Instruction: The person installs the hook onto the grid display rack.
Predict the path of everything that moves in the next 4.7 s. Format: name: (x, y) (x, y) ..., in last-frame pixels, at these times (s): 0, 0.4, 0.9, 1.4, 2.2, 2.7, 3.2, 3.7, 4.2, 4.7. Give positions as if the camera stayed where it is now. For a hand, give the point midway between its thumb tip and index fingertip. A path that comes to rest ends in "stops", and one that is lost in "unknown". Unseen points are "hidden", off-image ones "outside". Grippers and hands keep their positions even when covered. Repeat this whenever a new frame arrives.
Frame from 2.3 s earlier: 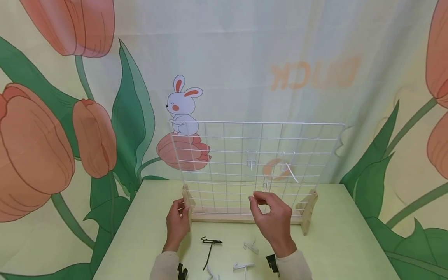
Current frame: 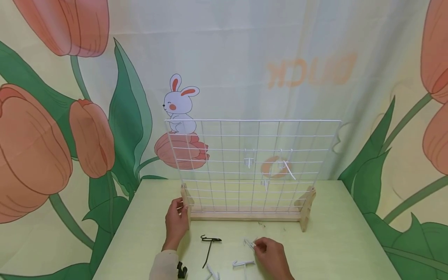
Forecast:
short white hook: (250, 243) (250, 244) (250, 244) (250, 245) (250, 244) (250, 245) (250, 245) (251, 243) (251, 241) (250, 229)
right hand: (252, 238) (249, 239) (249, 237) (250, 236) (250, 236) (249, 238) (250, 238) (250, 233) (251, 228) (251, 220)

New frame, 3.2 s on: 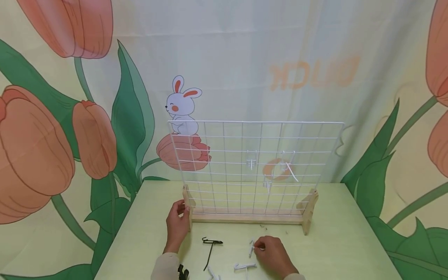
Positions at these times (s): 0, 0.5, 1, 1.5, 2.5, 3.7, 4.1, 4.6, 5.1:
short white hook: (252, 248) (252, 246) (252, 244) (253, 232) (247, 206) (239, 175) (237, 162) (234, 150) (233, 144)
right hand: (252, 240) (252, 236) (253, 231) (253, 222) (247, 199) (240, 172) (237, 160) (234, 150) (232, 143)

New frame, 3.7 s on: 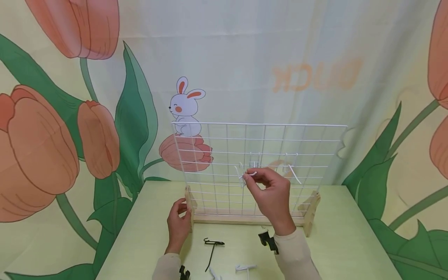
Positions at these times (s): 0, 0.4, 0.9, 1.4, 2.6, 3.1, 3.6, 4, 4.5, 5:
short white hook: (242, 176) (240, 163) (238, 151) (237, 145) (237, 149) stops
right hand: (244, 173) (241, 161) (237, 150) (236, 144) (233, 156) (238, 164) (247, 175) (250, 198) (247, 215) (244, 235)

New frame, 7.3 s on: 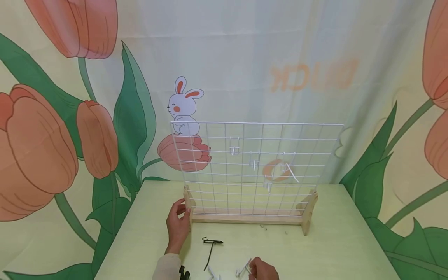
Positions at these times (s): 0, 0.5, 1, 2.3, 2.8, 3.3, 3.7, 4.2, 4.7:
long white hook: (245, 268) (246, 268) (246, 267) (235, 245) (233, 226) (229, 214) (227, 201) (224, 185) (219, 179)

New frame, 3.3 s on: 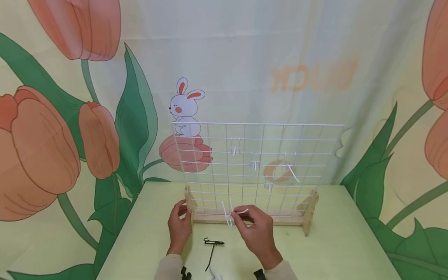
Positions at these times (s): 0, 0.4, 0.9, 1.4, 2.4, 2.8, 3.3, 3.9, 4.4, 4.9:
long white hook: (231, 214) (229, 201) (226, 186) (221, 180) (221, 181) (221, 184) (221, 188) stops
right hand: (232, 206) (230, 196) (226, 182) (221, 177) (219, 180) (218, 184) (218, 188) (220, 193) (220, 202) (220, 214)

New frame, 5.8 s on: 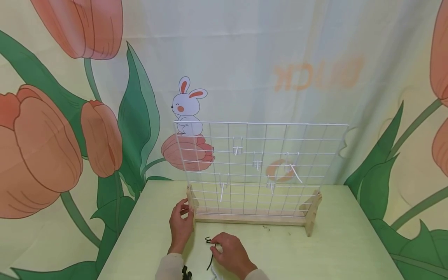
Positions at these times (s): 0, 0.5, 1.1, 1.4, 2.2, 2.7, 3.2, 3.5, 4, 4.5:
long black hook: (214, 247) (212, 247) (211, 246) (211, 244) (217, 242) (218, 239) (218, 239) (218, 239) (221, 238) (226, 228)
right hand: (212, 237) (211, 241) (210, 246) (209, 246) (219, 235) (220, 238) (219, 238) (221, 236) (225, 234) (229, 226)

